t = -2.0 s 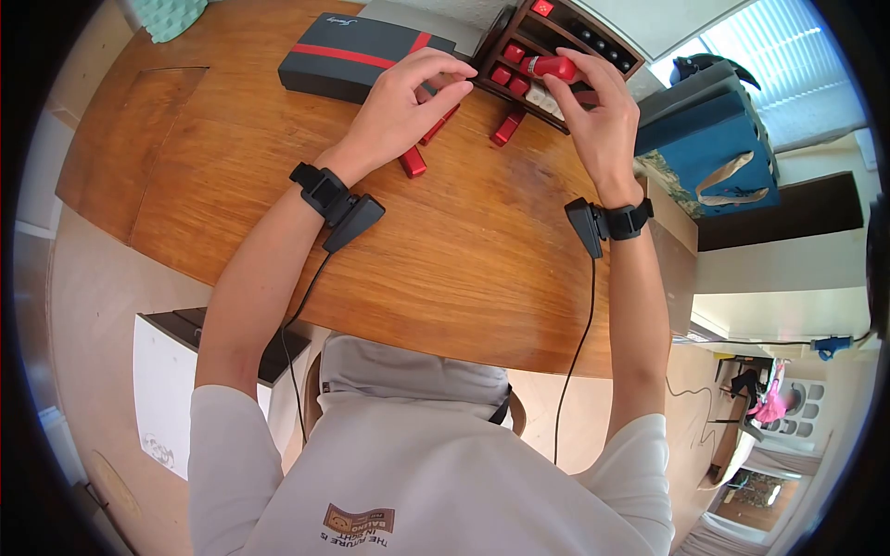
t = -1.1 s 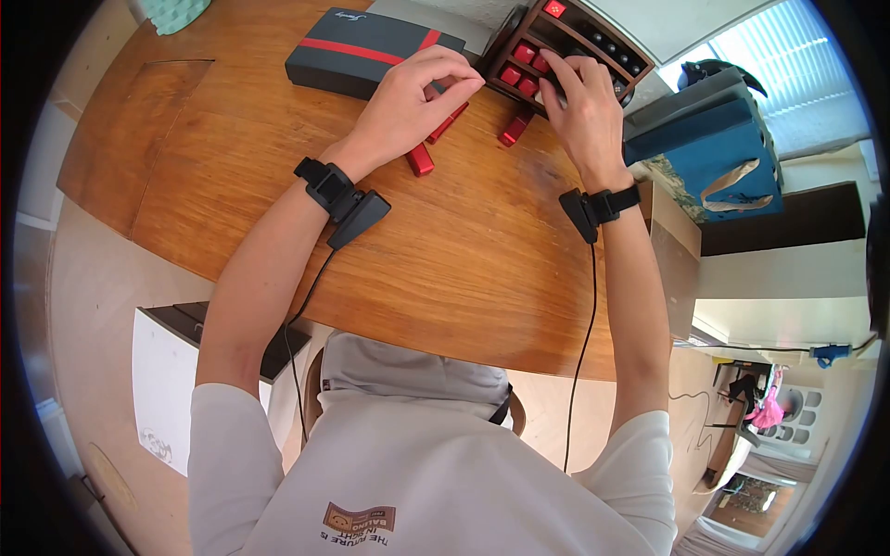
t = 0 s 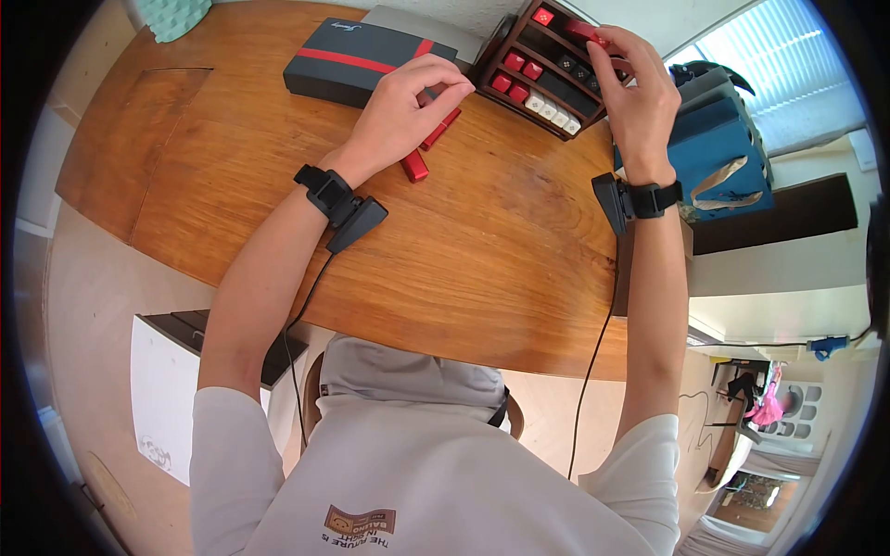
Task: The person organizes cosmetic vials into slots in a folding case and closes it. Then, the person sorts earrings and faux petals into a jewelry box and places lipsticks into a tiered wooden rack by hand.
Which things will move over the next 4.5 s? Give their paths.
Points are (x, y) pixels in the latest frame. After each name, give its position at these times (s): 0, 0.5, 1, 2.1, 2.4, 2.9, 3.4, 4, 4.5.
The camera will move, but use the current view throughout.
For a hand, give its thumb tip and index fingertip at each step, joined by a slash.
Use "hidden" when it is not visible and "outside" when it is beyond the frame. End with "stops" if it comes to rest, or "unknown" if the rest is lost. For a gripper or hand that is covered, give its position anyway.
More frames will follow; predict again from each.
red lipstick: (588, 33) (558, 25) stops
red lipstick: (439, 128) (439, 128) (439, 128) (542, 46) (541, 45) (525, 38) stops
red lipstick: (413, 163) (413, 163) (413, 163) (413, 163) (413, 163) (413, 163) (405, 155) (414, 142) (481, 99)
left hand: (463, 90)/(466, 89) (460, 88)/(463, 86) (427, 53)/(434, 51) (425, 54)/(429, 53) (427, 54)/(430, 55) (426, 55)/(430, 57) (421, 52)/(426, 51) (423, 55)/(429, 53) (452, 80)/(457, 72)
right hand: (594, 46)/(600, 30) (567, 37)/(566, 28) (474, 141)/(452, 127) (552, 68)/(562, 50) (547, 60)/(557, 44) (538, 57)/(538, 39) (420, 178)/(435, 155) (432, 160)/(439, 143) (486, 130)/(480, 111)

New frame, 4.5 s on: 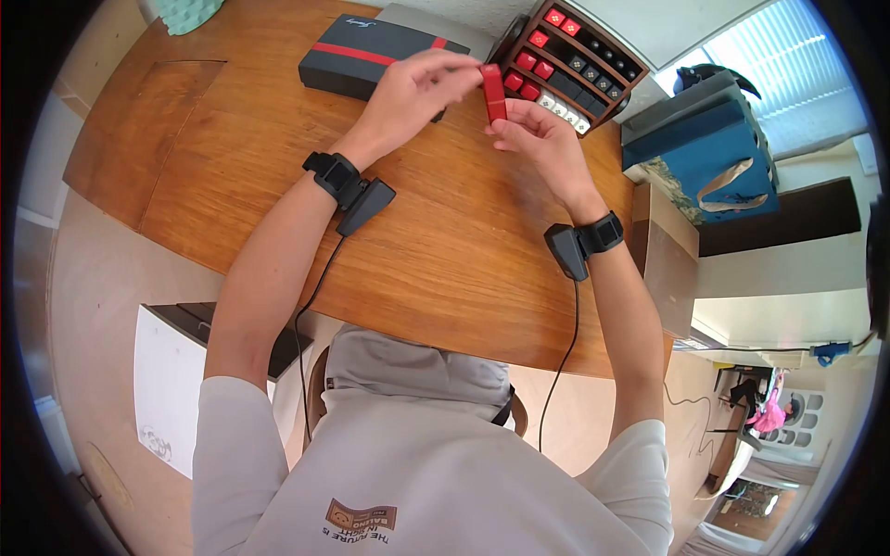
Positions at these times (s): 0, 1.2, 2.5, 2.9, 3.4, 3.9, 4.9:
red lipstick: (494, 95) (574, 50) (558, 50) stops
left hand: (465, 76)/(470, 69) (484, 107)/(496, 92) (520, 178)/(519, 194) (515, 182)/(513, 196) (510, 183)/(510, 194) (354, 63)/(311, 30) (362, 85)/(349, 43)
right hand: (498, 126)/(491, 107) (580, 65)/(590, 50) (555, 166)/(545, 189) (549, 175)/(558, 205) (550, 176)/(554, 199) (554, 173)/(559, 201) (544, 170)/(556, 198)

